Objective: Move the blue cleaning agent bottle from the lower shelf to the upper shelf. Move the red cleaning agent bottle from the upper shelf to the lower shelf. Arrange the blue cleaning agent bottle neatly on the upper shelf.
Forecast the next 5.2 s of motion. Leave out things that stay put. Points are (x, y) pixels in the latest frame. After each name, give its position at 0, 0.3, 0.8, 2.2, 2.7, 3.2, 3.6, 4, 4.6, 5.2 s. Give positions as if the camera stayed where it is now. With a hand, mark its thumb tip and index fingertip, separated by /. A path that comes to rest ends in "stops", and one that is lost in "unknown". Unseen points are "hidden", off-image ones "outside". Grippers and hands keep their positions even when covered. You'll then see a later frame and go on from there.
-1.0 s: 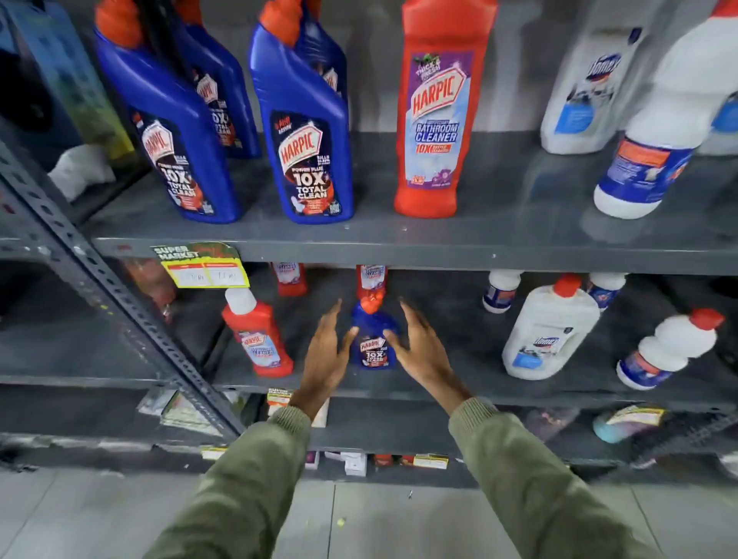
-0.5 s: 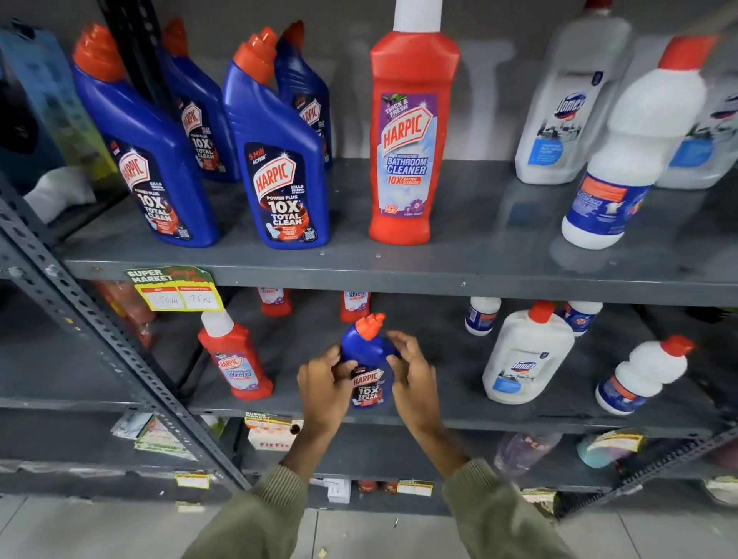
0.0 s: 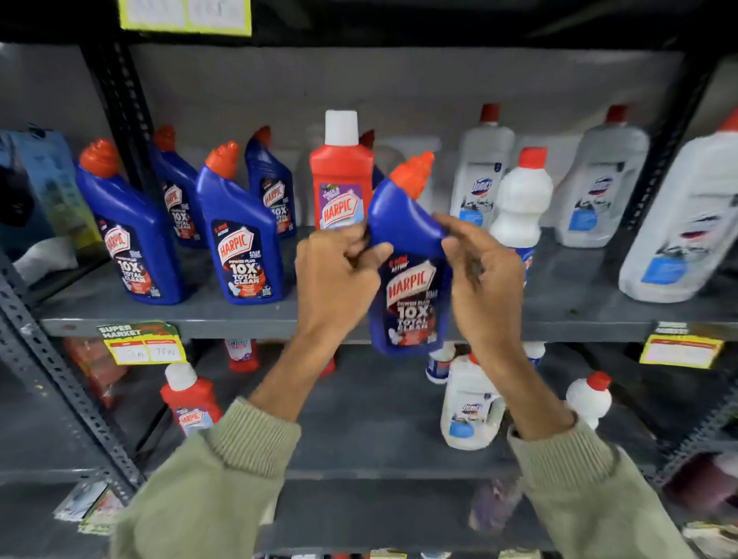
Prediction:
blue Harpic toilet cleaner bottle: (408, 265) (425, 227) (413, 229) (413, 229) (413, 229) (413, 229) (413, 229) (413, 229) (364, 231) (336, 227)
red Harpic bathroom cleaner bottle: (341, 196) (341, 196) (341, 196) (295, 399) (305, 402) (310, 405) stops
left hand: (380, 246)/(378, 251) (401, 213)/(404, 217) (340, 181)/(324, 168) (272, 400)/(286, 390) (289, 402)/(296, 398) (297, 400)/(302, 399) (291, 395)/(288, 380) (368, 266)/(354, 233) (336, 250)/(340, 257) (335, 269)/(318, 227)
right hand: (449, 234)/(435, 214) (459, 203)/(448, 187) (420, 185)/(421, 154) (293, 423)/(320, 372) (318, 403)/(322, 389) (322, 403)/(329, 393) (321, 405)/(335, 380) (440, 249)/(454, 232) (371, 244)/(384, 234) (370, 256)/(393, 231)

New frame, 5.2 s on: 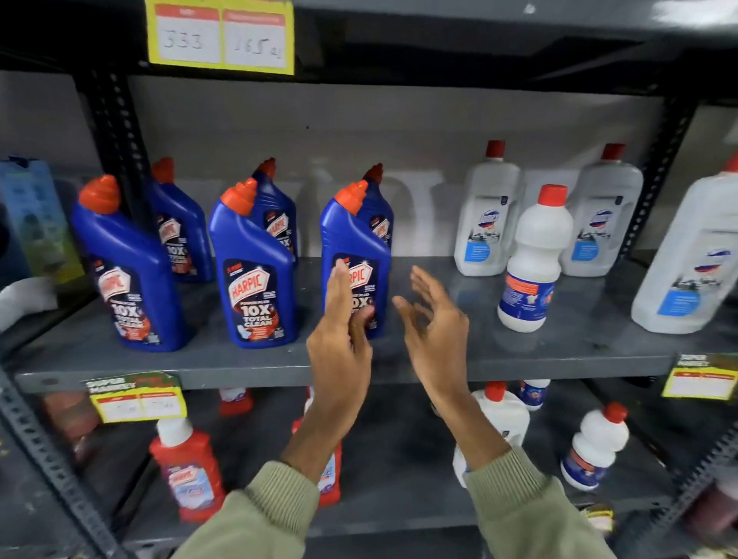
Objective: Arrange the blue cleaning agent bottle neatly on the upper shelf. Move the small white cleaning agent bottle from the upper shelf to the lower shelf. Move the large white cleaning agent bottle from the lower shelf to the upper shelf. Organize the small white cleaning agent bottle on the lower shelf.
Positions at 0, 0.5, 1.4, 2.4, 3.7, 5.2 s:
small white bottle with red cap: (535, 260) (535, 260) (437, 449) (409, 445) (409, 445) (449, 447)
large white Domex bottle: (500, 426) (500, 426) (500, 426) (487, 437) (522, 251) (512, 233)
left hand: (358, 309)/(340, 265) (529, 265)/(524, 257) (447, 467)/(464, 445) (489, 416)/(469, 383) (595, 185)/(568, 181) (457, 453)/(451, 441)
right hand: (394, 295)/(415, 267) (551, 261)/(563, 244) (454, 468)/(455, 443) (511, 438)/(512, 420) (606, 237)/(597, 222) (469, 461)/(466, 434)

